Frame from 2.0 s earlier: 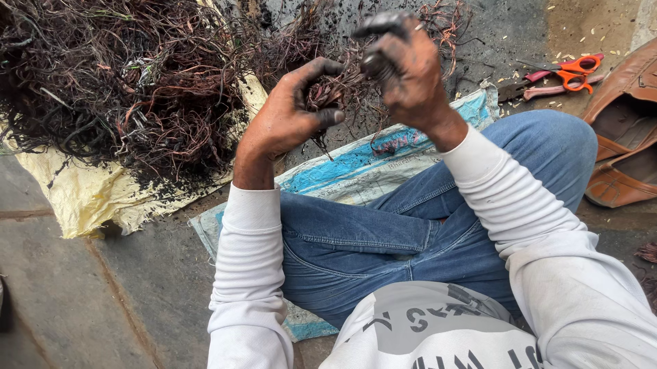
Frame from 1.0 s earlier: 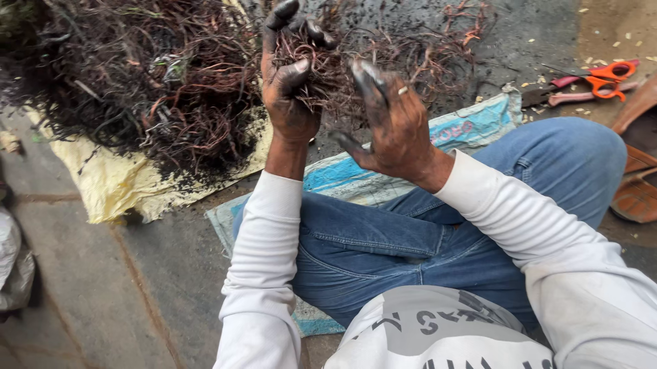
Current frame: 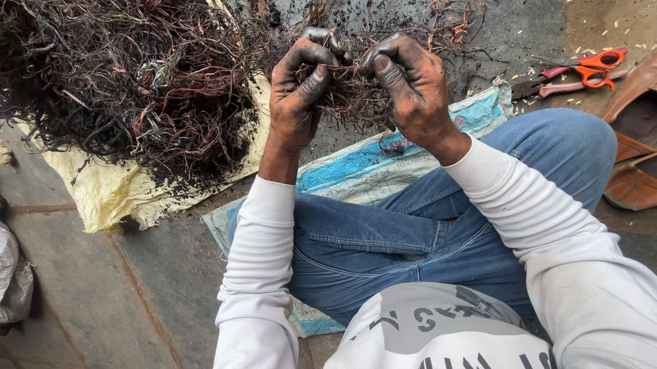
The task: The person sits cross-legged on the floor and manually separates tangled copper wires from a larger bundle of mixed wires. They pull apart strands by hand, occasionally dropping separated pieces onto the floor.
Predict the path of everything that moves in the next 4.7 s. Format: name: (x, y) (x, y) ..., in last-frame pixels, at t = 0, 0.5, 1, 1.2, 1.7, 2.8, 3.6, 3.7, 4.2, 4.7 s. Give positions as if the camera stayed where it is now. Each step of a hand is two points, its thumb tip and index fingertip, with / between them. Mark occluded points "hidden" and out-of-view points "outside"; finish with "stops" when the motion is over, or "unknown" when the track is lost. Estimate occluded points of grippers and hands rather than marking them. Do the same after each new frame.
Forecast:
small tangled bundle of copper wires: (339, 82) (332, 78) (319, 70) (336, 46) (347, 74) (327, 66) (344, 69) (344, 71) (342, 77) (328, 65)
left hand: (325, 73)/(328, 67) (303, 65)/(303, 57) (300, 77)/(282, 8) (323, 69)/(309, 14) (370, 116)/(341, 56) (338, 68)/(324, 52) (331, 83)/(322, 70) (325, 78)/(310, 53) (315, 67)/(332, 57) (336, 69)/(307, 38)
right hand: (376, 62)/(371, 63) (392, 44)/outside (343, 111)/(349, 64) (369, 65)/(375, 36) (375, 66)/(366, 45) (351, 74)/(364, 58) (373, 58)/(372, 55) (375, 68)/(371, 62) (369, 67)/(368, 69) (364, 92)/(361, 79)

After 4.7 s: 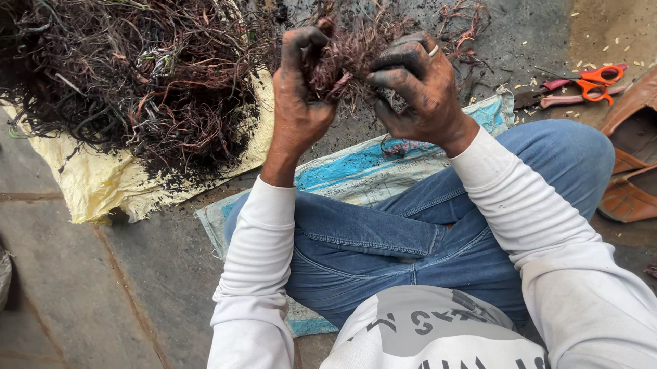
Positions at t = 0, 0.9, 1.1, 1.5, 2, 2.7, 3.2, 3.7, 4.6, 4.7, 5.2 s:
small tangled bundle of copper wires: (344, 64) (356, 73) (353, 76) (349, 68) (344, 69) (340, 67) (340, 64) (345, 62) (332, 65) (331, 65) (336, 70)
left hand: (351, 68)/(324, 35) (358, 96)/(347, 62) (361, 91)/(346, 55) (354, 83)/(333, 50) (370, 109)/(338, 47) (364, 99)/(338, 44) (355, 90)/(333, 44) (345, 85)/(325, 47) (323, 60)/(331, 53) (324, 60)/(329, 53) (325, 68)/(332, 66)
right hand: (378, 93)/(377, 80) (382, 67)/(390, 51) (384, 62)/(395, 52) (397, 47)/(401, 39) (400, 45)/(394, 35) (385, 55)/(399, 38) (400, 43)/(407, 39) (427, 25)/(419, 29) (399, 54)/(395, 14) (405, 53)/(396, 17) (395, 53)/(391, 36)

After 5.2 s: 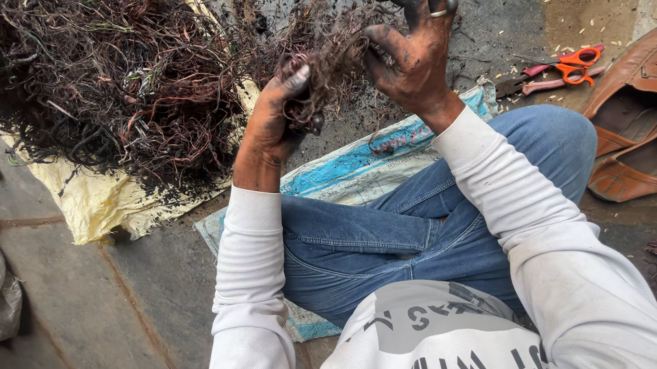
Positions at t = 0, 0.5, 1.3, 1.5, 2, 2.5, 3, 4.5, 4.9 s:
small tangled bundle of copper wires: (316, 74) (297, 62) (285, 60) (291, 65) (297, 60) (310, 80) (336, 81) (297, 84) (305, 87)
left hand: (304, 73)/(312, 70) (281, 52)/(285, 50) (270, 53)/(275, 49) (287, 57)/(282, 49) (304, 75)/(282, 50) (319, 113)/(284, 40) (360, 135)/(317, 45) (302, 111)/(293, 98) (285, 95)/(275, 59)
right hand: (374, 52)/(368, 36) (365, 67)/(372, 53) (390, 62)/(395, 40) (401, 30)/(401, 4) (423, 54)/(412, 39) (396, 73)/(393, 8) (358, 67)/(361, 54) (360, 73)/(362, 59) (341, 92)/(339, 81)

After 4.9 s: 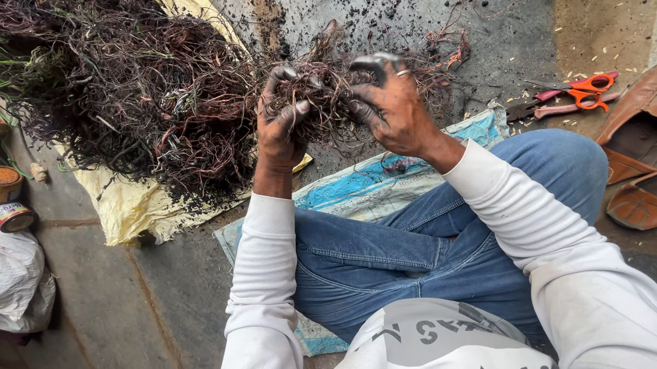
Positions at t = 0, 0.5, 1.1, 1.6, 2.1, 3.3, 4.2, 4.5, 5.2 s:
small tangled bundle of copper wires: (320, 100) (296, 96) (299, 89) (291, 89) (288, 93) (287, 87) (291, 91) (291, 91) (272, 95)
stiff gray wire piece: hidden (390, 65) (415, 29) (410, 31) (413, 37) (396, 34) (395, 44) (412, 35) (427, 28)
left hand: (301, 107)/(293, 73) (275, 91)/(267, 61) (296, 94)/(267, 72) (295, 93)/(278, 76) (293, 96)/(276, 76) (293, 97)/(263, 75) (296, 101)/(267, 77) (297, 107)/(274, 79) (280, 100)/(243, 87)
right hand: (354, 105)/(352, 95) (422, 36)/(412, 36) outside (473, 1)/outside outside outside (450, 1)/outside outside outside

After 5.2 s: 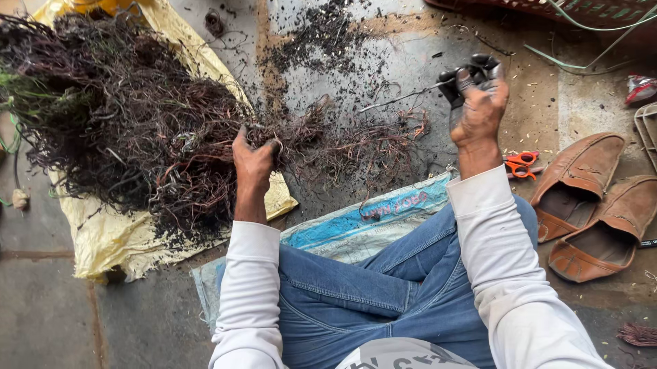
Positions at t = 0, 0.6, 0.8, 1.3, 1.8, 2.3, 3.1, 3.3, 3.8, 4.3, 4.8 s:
small tangled bundle of copper wires: (267, 138) (259, 139) (258, 137) (251, 138) (249, 137) (244, 136) (272, 141) (274, 144) (264, 151) (252, 139) (309, 117)
stiff gray wire piece: (400, 98) (399, 110) (404, 100) (402, 96) (409, 97) (398, 107) (385, 134) hidden hidden hidden hidden
left hand: (274, 143)/(242, 129) (264, 136)/(244, 123) (264, 140)/(247, 129) (255, 143)/(222, 129) (254, 141)/(235, 129) (244, 146)/(225, 135) (274, 152)/(267, 140) (272, 158)/(270, 137) (262, 169)/(248, 136) (251, 126)/(238, 118) (280, 102)/(299, 82)
right hand: (461, 70)/(476, 60) (450, 83)/(464, 66) (456, 76)/(476, 55) (484, 69)/(481, 63) (496, 63)/(497, 62) (479, 91)/(482, 48) (404, 83)/(402, 76) (381, 89)/(407, 94) (450, 28)/(451, 23) outside (377, 70)/(383, 56)

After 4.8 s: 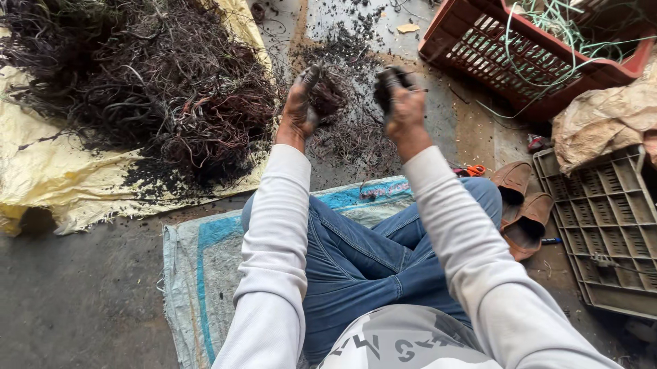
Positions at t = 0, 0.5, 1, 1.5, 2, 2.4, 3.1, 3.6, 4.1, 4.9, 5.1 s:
small tangled bundle of copper wires: (324, 94) (326, 81) (322, 80) (317, 84) (328, 95) (324, 83) (335, 102) (354, 115) (353, 115) (336, 115) (337, 105)
left hand: (316, 69)/(320, 69) (331, 84)/(312, 63) (330, 86)/(313, 61) (341, 83)/(318, 73) (336, 95)/(320, 89) (335, 97)/(322, 71) (357, 109)/(341, 90) (370, 130)/(361, 105) (357, 119)/(354, 108) (353, 124)/(343, 109) (352, 121)/(342, 101)
right hand: (389, 73)/(393, 66) (352, 92)/(358, 85) (338, 80)/(340, 73) (351, 113)/(338, 91) (331, 90)/(327, 82) (347, 114)/(338, 102) (364, 92)/(364, 82) (372, 91)/(379, 87) (375, 95)/(378, 93) (358, 102)/(356, 90) (355, 106)/(353, 101)

